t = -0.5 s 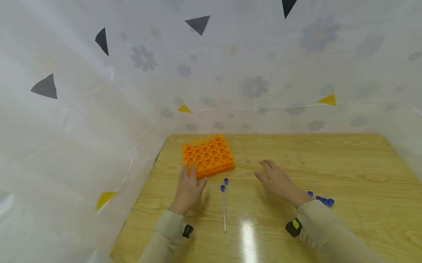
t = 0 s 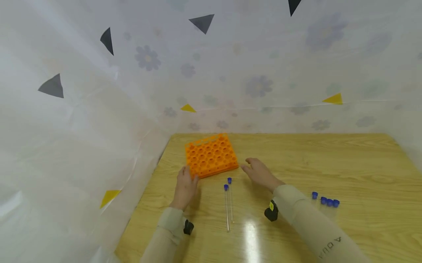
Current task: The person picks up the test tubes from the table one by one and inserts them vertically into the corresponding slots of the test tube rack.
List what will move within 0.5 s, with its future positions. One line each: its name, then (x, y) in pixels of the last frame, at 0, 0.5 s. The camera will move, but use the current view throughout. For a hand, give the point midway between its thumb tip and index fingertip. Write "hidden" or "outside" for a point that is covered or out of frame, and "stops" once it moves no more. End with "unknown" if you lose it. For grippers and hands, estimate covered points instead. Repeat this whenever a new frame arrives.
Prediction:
right hand: (246, 163) (236, 166)

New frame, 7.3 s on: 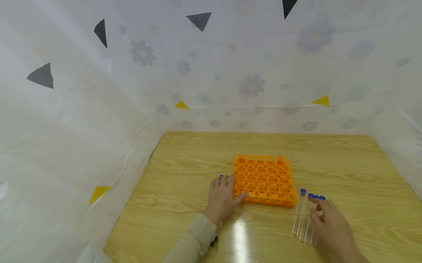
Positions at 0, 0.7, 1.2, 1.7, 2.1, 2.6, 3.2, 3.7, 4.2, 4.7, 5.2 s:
clear test tube with blue cap: (316, 223) (316, 223) (322, 221) (324, 222) (326, 217) (323, 208) (314, 196) (305, 191) (300, 186) (297, 187) (295, 190)
right hand: (313, 206) (325, 209) (325, 213) (326, 215) (328, 208) (324, 198) (315, 187) (307, 184) (303, 184) (300, 185) (298, 190)

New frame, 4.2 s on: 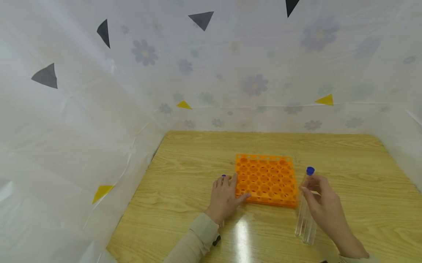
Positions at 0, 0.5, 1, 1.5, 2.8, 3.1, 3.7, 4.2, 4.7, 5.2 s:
clear test tube with blue cap: (313, 226) (313, 226) (313, 226) (313, 226) (313, 226) (313, 226) (314, 221) (318, 222) (321, 223) (321, 220)
right hand: (306, 184) (303, 186) (301, 190) (300, 193) (323, 198) (323, 202) (319, 207) (322, 209) stops

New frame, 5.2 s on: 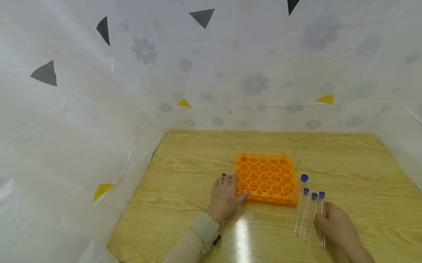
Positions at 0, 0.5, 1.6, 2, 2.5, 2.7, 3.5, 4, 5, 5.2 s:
clear test tube with blue cap: (322, 220) (321, 210) (309, 182) (305, 174) (300, 174) (299, 176) (297, 180) stops
right hand: (323, 211) (322, 200) (310, 175) (307, 172) (303, 174) (302, 174) (299, 177) (306, 177) (318, 200) (315, 202)

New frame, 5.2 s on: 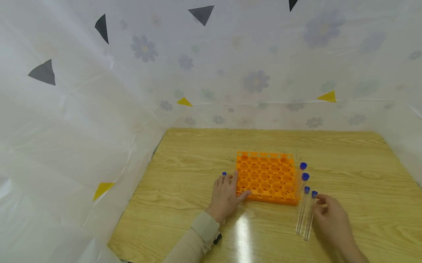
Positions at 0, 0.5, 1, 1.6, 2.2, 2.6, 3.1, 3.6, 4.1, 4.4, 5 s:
clear test tube with blue cap: (311, 216) (314, 218) (317, 219) (318, 213) (314, 195) (309, 179) (301, 172) (298, 164) (297, 163) (297, 164) (295, 168)
right hand: (317, 201) (316, 205) (318, 209) (319, 201) (313, 183) (311, 168) (307, 165) (304, 160) (302, 161) (302, 163) (298, 167)

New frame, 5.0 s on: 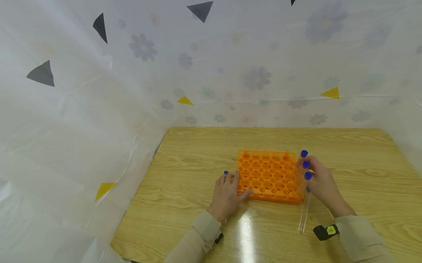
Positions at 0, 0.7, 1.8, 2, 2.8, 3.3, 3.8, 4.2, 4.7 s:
clear test tube with blue cap: (305, 210) (305, 210) (305, 210) (305, 210) (310, 211) (312, 209) (313, 197) (312, 183) (305, 171)
right hand: (301, 166) (304, 164) (313, 197) (312, 197) (312, 200) (314, 197) (314, 184) (314, 171) (310, 160)

